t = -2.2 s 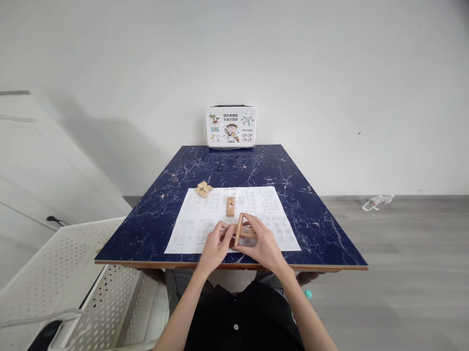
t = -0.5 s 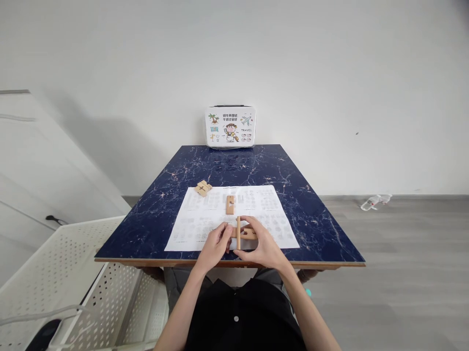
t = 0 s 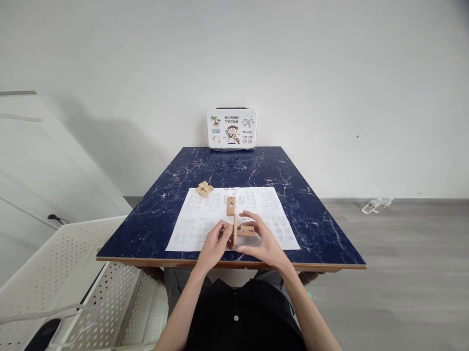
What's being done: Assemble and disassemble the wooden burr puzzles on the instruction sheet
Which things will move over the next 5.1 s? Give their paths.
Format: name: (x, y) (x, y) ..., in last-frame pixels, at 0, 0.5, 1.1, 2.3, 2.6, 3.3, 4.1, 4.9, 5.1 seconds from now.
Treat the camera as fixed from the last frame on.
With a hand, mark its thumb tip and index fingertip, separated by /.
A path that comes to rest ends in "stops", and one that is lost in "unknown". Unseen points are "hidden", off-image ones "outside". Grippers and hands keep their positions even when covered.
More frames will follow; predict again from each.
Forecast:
brown wooden slat cross puzzle: (237, 231) (230, 230) (227, 228) (232, 238) (232, 242) (230, 236) (230, 234) (267, 204) (271, 196)
brown notched wooden slat: (231, 206) (230, 205) (228, 211) (243, 221) (242, 227) (233, 232) (226, 234) hidden hidden
left hand: (233, 226)/(234, 235) (225, 221)/(228, 231) (221, 220)/(224, 229) (228, 223)/(228, 234) (229, 223)/(228, 235) (224, 221)/(226, 233) (231, 213)/(234, 223) (212, 220)/(211, 224) (212, 221)/(212, 226)
right hand: (238, 245)/(241, 215) (233, 208)/(235, 204) (233, 216)/(233, 212) (249, 221)/(245, 221) (245, 223)/(241, 223) (241, 227)/(234, 226) (238, 232)/(235, 231) (268, 205)/(267, 208) (269, 197)/(269, 199)

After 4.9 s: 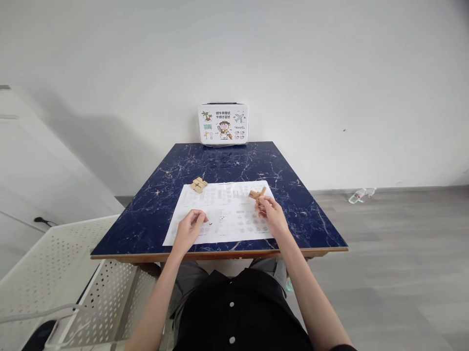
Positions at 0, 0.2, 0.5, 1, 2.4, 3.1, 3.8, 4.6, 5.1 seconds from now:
brown wooden slat cross puzzle: (258, 197) (262, 190) (261, 186) (263, 190) stops
pale wooden block burr puzzle: (199, 185) (199, 185) (199, 185) (199, 185) (199, 185) (199, 185) (201, 185) (226, 226) (226, 226)
left hand: (205, 214)/(205, 219) (206, 215)/(206, 220) (207, 216)/(206, 221) (207, 216)/(206, 222) (209, 219)/(208, 224) (209, 212)/(206, 210) (212, 185)/(203, 177) (234, 236)/(226, 210) (232, 235)/(226, 214)
right hand: (258, 198)/(259, 201) (260, 190)/(261, 192) (257, 191)/(262, 184) (241, 220)/(237, 220) (240, 223)/(237, 225) (240, 223)/(237, 225) (240, 223)/(237, 225) (240, 224)/(236, 223) (238, 227)/(237, 223)

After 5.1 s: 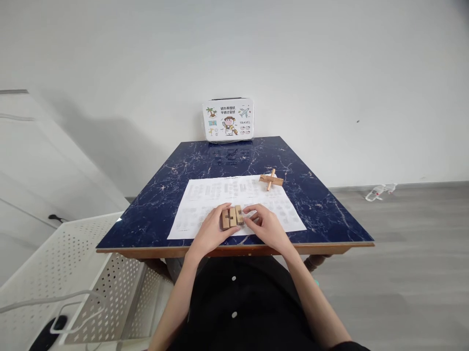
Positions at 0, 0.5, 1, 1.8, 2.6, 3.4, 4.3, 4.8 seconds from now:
pale wooden block burr puzzle: (232, 216) (231, 217) (232, 215) (231, 209) (234, 213) (233, 210) (234, 225) (239, 230)
left hand: (238, 227)/(232, 206) (237, 225)/(227, 204) (236, 223)/(227, 208) (227, 213)/(229, 208) (230, 213)/(230, 211) (219, 208)/(222, 208) (229, 213)/(235, 214) (236, 219)/(244, 217)
right hand: (244, 218)/(243, 214) (243, 224)/(241, 214) (250, 213)/(245, 208) (247, 215)/(251, 212) (250, 212)/(246, 204) (246, 215)/(245, 209) (243, 223)/(241, 221) (242, 222)/(242, 224)

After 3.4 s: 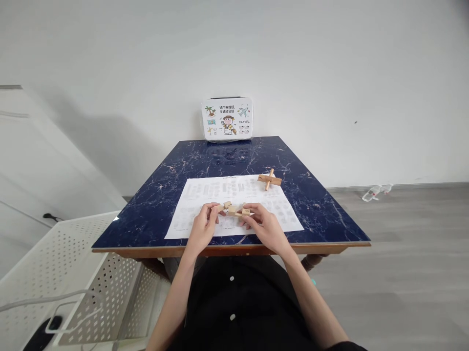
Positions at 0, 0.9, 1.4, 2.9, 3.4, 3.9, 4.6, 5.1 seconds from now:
pale wooden block burr puzzle: (231, 210) (233, 224) (237, 230) (236, 227) (238, 226) (228, 216) stops
left hand: (217, 207)/(220, 208) (227, 213)/(234, 214) (235, 219)/(243, 217) (235, 222)/(235, 220) (239, 227)/(237, 220) (228, 216)/(228, 210) (225, 214)/(228, 208) (224, 211)/(226, 210)
right hand: (244, 215)/(243, 208) (241, 223)/(239, 221) (240, 222)/(240, 224) (239, 220)/(241, 222) (239, 219)/(241, 220) (252, 208)/(252, 209) (239, 222)/(241, 208) (241, 226)/(242, 204)

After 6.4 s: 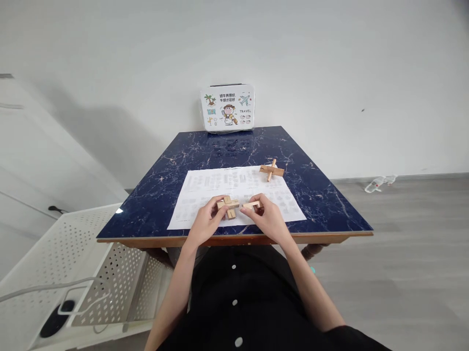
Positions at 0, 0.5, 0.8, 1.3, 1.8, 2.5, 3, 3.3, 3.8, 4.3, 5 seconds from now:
pale wooden block burr puzzle: (228, 207) (226, 206) (225, 204) (225, 203) (231, 206) (233, 206) (235, 207) (236, 209) (233, 207) (235, 210) (238, 216)
left hand: (228, 205)/(228, 198) (226, 204)/(226, 197) (226, 203)/(225, 196) (224, 202)/(223, 195) (230, 207)/(229, 197) (234, 209)/(233, 196) (239, 218)/(237, 196) (239, 219)/(238, 197) (240, 220)/(233, 196) (241, 225)/(235, 198) (243, 230)/(241, 203)
right hand: (242, 207)/(250, 205) (252, 200)/(244, 197) (252, 198)/(251, 209) (251, 198)/(245, 203) (243, 203)/(251, 209) (243, 205)/(249, 210) (242, 205)/(250, 210) (241, 208)/(248, 213) (246, 206)/(241, 200) (243, 209)/(239, 207) (246, 207)/(249, 220)

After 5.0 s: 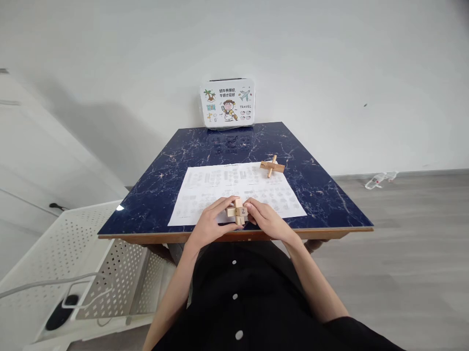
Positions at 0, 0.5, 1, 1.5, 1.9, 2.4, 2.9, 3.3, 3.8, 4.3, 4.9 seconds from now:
pale wooden block burr puzzle: (237, 212) (246, 197) (257, 181) (268, 175) stops
left hand: (243, 226)/(240, 199) (240, 217)/(233, 188) (238, 210)/(237, 200) (237, 210)/(238, 202) stops
right hand: (246, 203)/(249, 216) (254, 191)/(255, 204) (254, 193)/(256, 193) (247, 197)/(249, 190) (244, 203)/(242, 206) (244, 205)/(242, 209) (243, 204)/(242, 209) (244, 205)/(242, 209) (243, 204)/(242, 209) (254, 182)/(250, 183) (282, 167)/(279, 166)

